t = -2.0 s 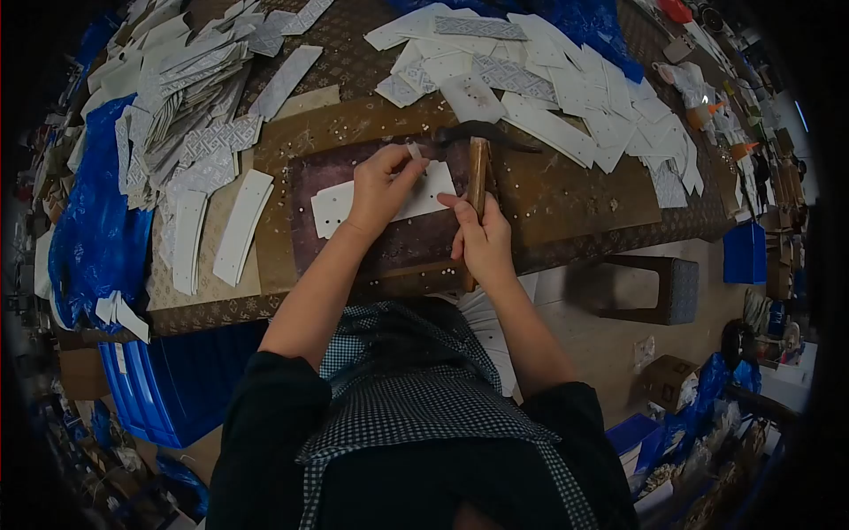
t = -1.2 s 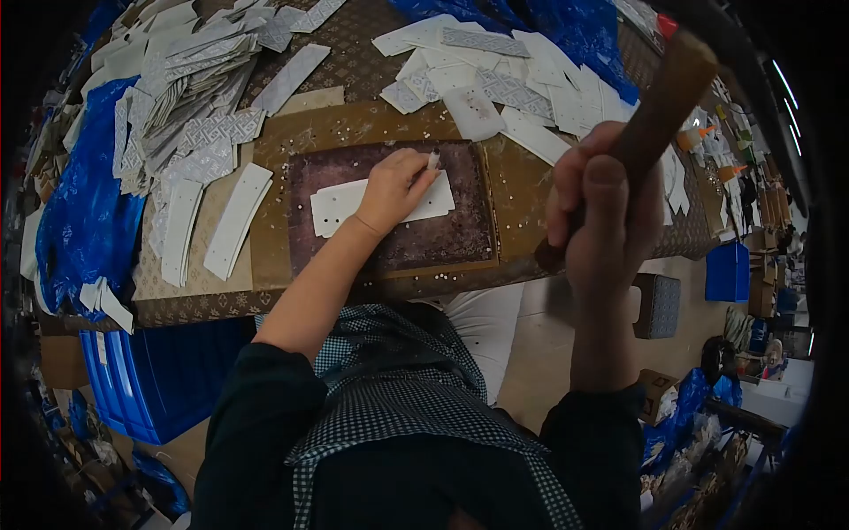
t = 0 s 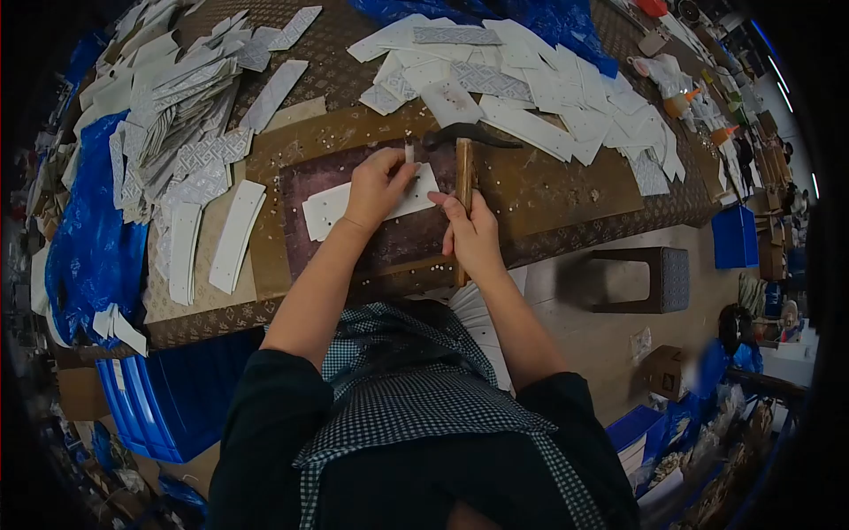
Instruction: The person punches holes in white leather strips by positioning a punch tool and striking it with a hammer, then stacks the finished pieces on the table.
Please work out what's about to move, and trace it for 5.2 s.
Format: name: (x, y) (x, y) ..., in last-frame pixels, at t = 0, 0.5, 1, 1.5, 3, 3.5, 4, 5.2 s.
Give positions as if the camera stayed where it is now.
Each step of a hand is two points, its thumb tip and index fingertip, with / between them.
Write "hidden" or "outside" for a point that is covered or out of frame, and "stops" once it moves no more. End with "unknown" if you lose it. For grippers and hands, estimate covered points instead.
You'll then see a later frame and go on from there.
wooden-handled hammer: (464, 180) (464, 181) (465, 182) (462, 183) (462, 180) (470, 179) (477, 181) (495, 175)
small metal hole punch: (410, 155) (402, 173) (409, 178) (417, 177) (416, 177) (341, 179) (336, 223) (389, 66)
white leather strip: (371, 201) (371, 201) (371, 201) (371, 201) (371, 201) (375, 199) (370, 228) (441, 65)
left hand: (413, 168)/(407, 162) (411, 184)/(407, 180) (414, 189)/(412, 183) (419, 192)/(419, 183) (418, 190)/(416, 183) (353, 193)/(346, 173) (338, 240)/(335, 208) (402, 64)/(411, 61)
right hand: (452, 197)/(447, 201) (450, 196)/(447, 199) (449, 197)/(446, 202) (448, 200)/(444, 205) (450, 191)/(444, 195) (457, 190)/(450, 197) (463, 191)/(455, 196) (472, 194)/(466, 195)

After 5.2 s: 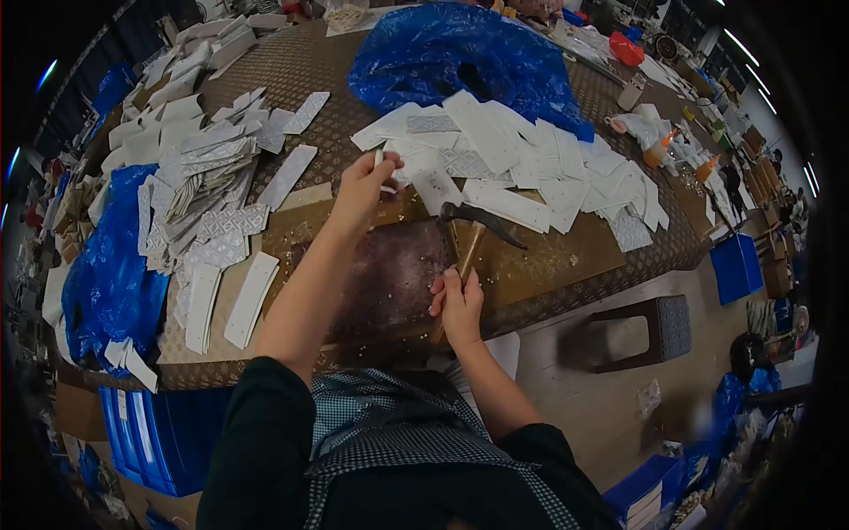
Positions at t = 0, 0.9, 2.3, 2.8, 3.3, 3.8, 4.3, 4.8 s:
wooden-handled hammer: (471, 252) (462, 261) (405, 263) (403, 264) (329, 200) (311, 167) (395, 265) (399, 264)
small metal hole punch: (379, 162) (234, 311) (313, 267) (320, 265) (325, 263) (327, 263) (326, 263) (312, 274)
white leather strip: (251, 299) (249, 292) (350, 285) stops
left hand: (389, 161)/(397, 157) (250, 314)/(233, 301) (318, 272)/(313, 270) (326, 272)/(323, 270) (330, 272)/(327, 267) (329, 272)/(326, 265) (331, 273)/(328, 266) (320, 281)/(318, 276)
right hand: (451, 270)/(447, 271) (448, 269)/(444, 272) (394, 276)/(396, 284) (393, 277)/(395, 285) (318, 256)/(332, 253) (304, 238)/(313, 234) (388, 276)/(388, 284) (389, 276)/(392, 285)

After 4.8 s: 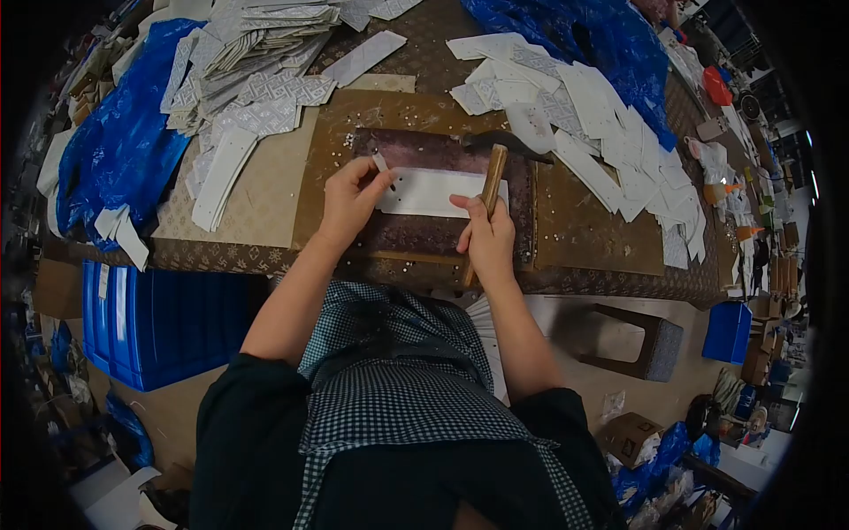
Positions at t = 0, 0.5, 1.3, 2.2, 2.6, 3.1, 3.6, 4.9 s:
wooden-handled hammer: (490, 187) (490, 187) (447, 184) (528, 198) (531, 196) (539, 199) (538, 193) (544, 205)
small metal hole punch: (382, 166) (389, 180) (404, 185) (400, 180) (392, 159) (486, 167) (496, 167) (500, 170)
left hand: (391, 176)/(387, 170) (394, 190)/(394, 181) (403, 195)/(402, 186) (403, 193)/(404, 182) (406, 166)/(400, 165) (487, 175)/(488, 169) (497, 177)/(498, 171) (499, 182)/(499, 170)
right hand: (476, 196)/(472, 206) (476, 197)/(471, 206) (455, 226)/(470, 224) (517, 202)/(509, 206) (518, 206)/(509, 210) (523, 206)/(514, 209) (521, 209)/(515, 213) (532, 214)/(521, 216)

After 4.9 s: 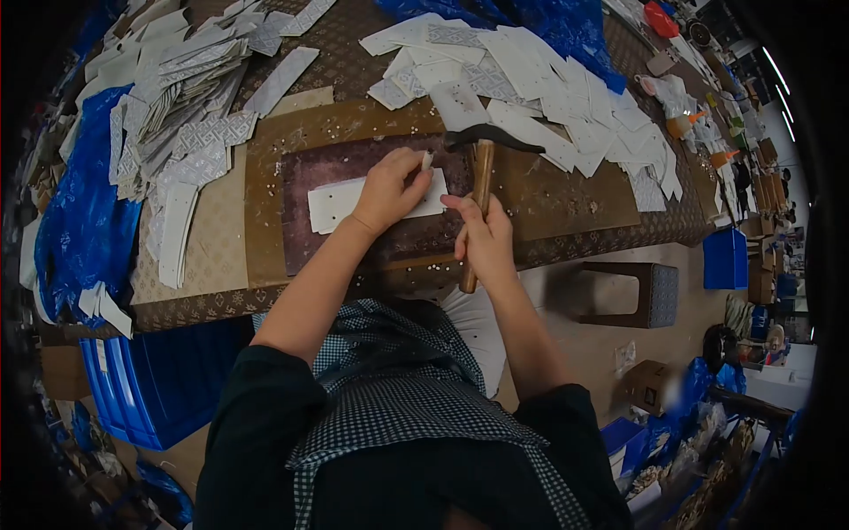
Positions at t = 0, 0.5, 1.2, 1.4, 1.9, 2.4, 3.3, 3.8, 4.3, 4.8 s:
wooden-handled hammer: (480, 185) (471, 187) (472, 187) (470, 187) (598, 137) (679, 149) (478, 186) stops
small metal hole punch: (427, 160) (406, 159) (423, 180) (425, 184) (434, 181) (434, 182) (378, 180) (367, 184) (352, 196) (299, 119)
white leather strip: (377, 200) (377, 200) (377, 200) (377, 200) (377, 200) (377, 200) (377, 200) (384, 200) (377, 215) (343, 90)
left hand: (429, 173)/(427, 161) (416, 168)/(412, 167) (427, 196)/(428, 184) (427, 197)/(428, 187) (433, 197)/(429, 189) (432, 195)/(432, 186) (395, 188)/(396, 182) (375, 206)/(365, 176) (372, 217)/(360, 199) (323, 109)/(324, 126)
right hand: (469, 198)/(459, 202) (457, 201)/(451, 204) (456, 201)/(453, 207) (454, 202)/(452, 207) (548, 202)/(537, 188) (596, 202)/(579, 187) (465, 196)/(457, 203) stops

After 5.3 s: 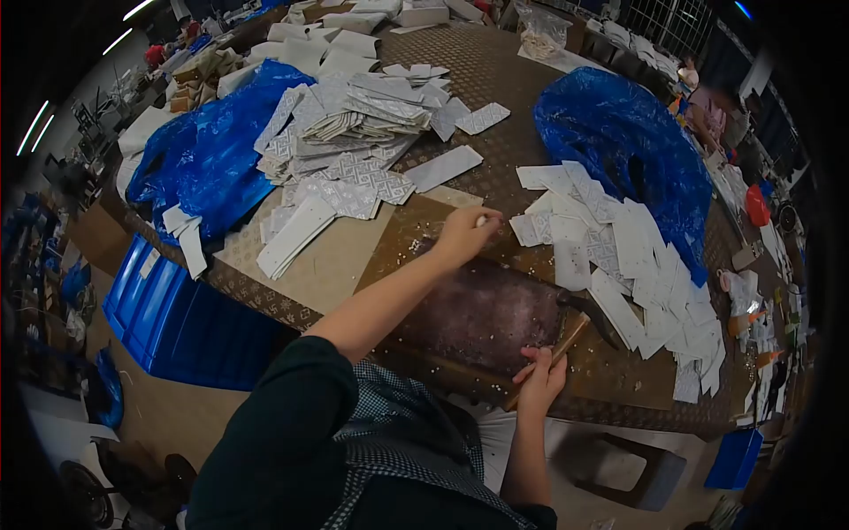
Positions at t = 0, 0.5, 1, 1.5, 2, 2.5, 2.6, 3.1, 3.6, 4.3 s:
wooden-handled hammer: (565, 342) (559, 338) (566, 348) (562, 337) (561, 338) (559, 341) (562, 340) (561, 341) (560, 341) (526, 322)
small metal hole punch: (482, 221) (439, 175) (391, 128) (343, 87) hidden hidden hidden hidden hidden hidden
bundle of white leather strips: (386, 103) (386, 103) (390, 102) (401, 98) (364, 238) stops
white leather strip: hidden hidden hidden hidden hidden hidden (368, 227) (430, 253) (495, 323) (498, 321)
left hand: (498, 226)/(498, 222) (397, 139)/(398, 100) (403, 123)/(412, 103) (373, 90)/(364, 84) (317, 245)/(320, 265) (361, 260)/(340, 233) (359, 257)/(338, 228) (386, 242)/(383, 240) (462, 285)/(457, 279) (469, 277)/(470, 264)
right hand: (547, 348)/(543, 346) (547, 347)/(543, 346) (551, 354)/(546, 352) (547, 346)/(543, 344) (546, 343)/(540, 343) (546, 343)/(540, 344) (547, 344)/(540, 345) (546, 344)/(540, 347) (543, 347)/(538, 352) (507, 334)/(505, 336)

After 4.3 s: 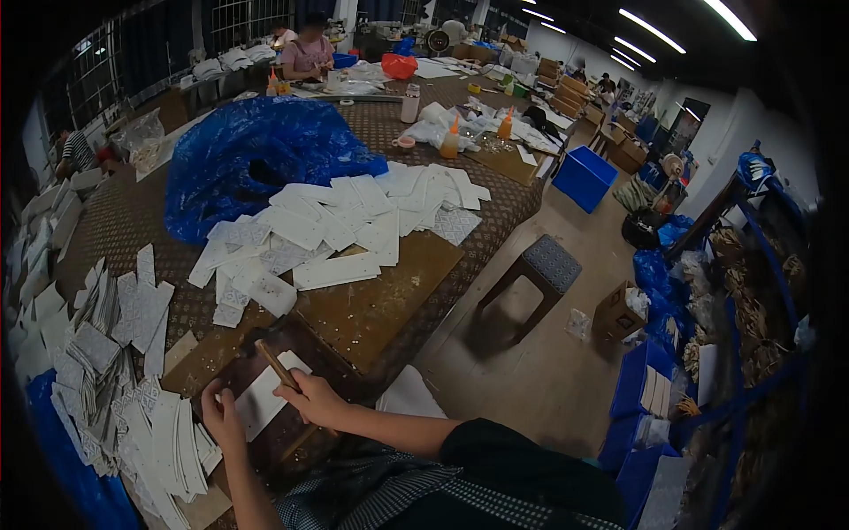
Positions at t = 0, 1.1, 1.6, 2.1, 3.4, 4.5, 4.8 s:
wooden-handled hammer: (280, 370) (278, 371) (243, 381) (208, 385) (273, 376) (197, 355) (217, 398)
small metal hole punch: hidden (219, 410) (222, 403) (224, 401) (223, 419) (234, 417) (236, 416)
white leather strip: (267, 392) (255, 405) stops
left hand: (227, 391)/(219, 383) (225, 410)/(223, 411) (230, 409)/(226, 406) (232, 408)/(225, 403) (233, 423)/(229, 418) (243, 424)/(238, 418) (244, 424)/(239, 419)
right hand: (279, 392)/(285, 392) (278, 387)/(281, 391) (255, 406)/(261, 405) (230, 406)/(241, 401) (272, 389)/(278, 394) (218, 415)/(224, 409) (244, 430)/(255, 417)

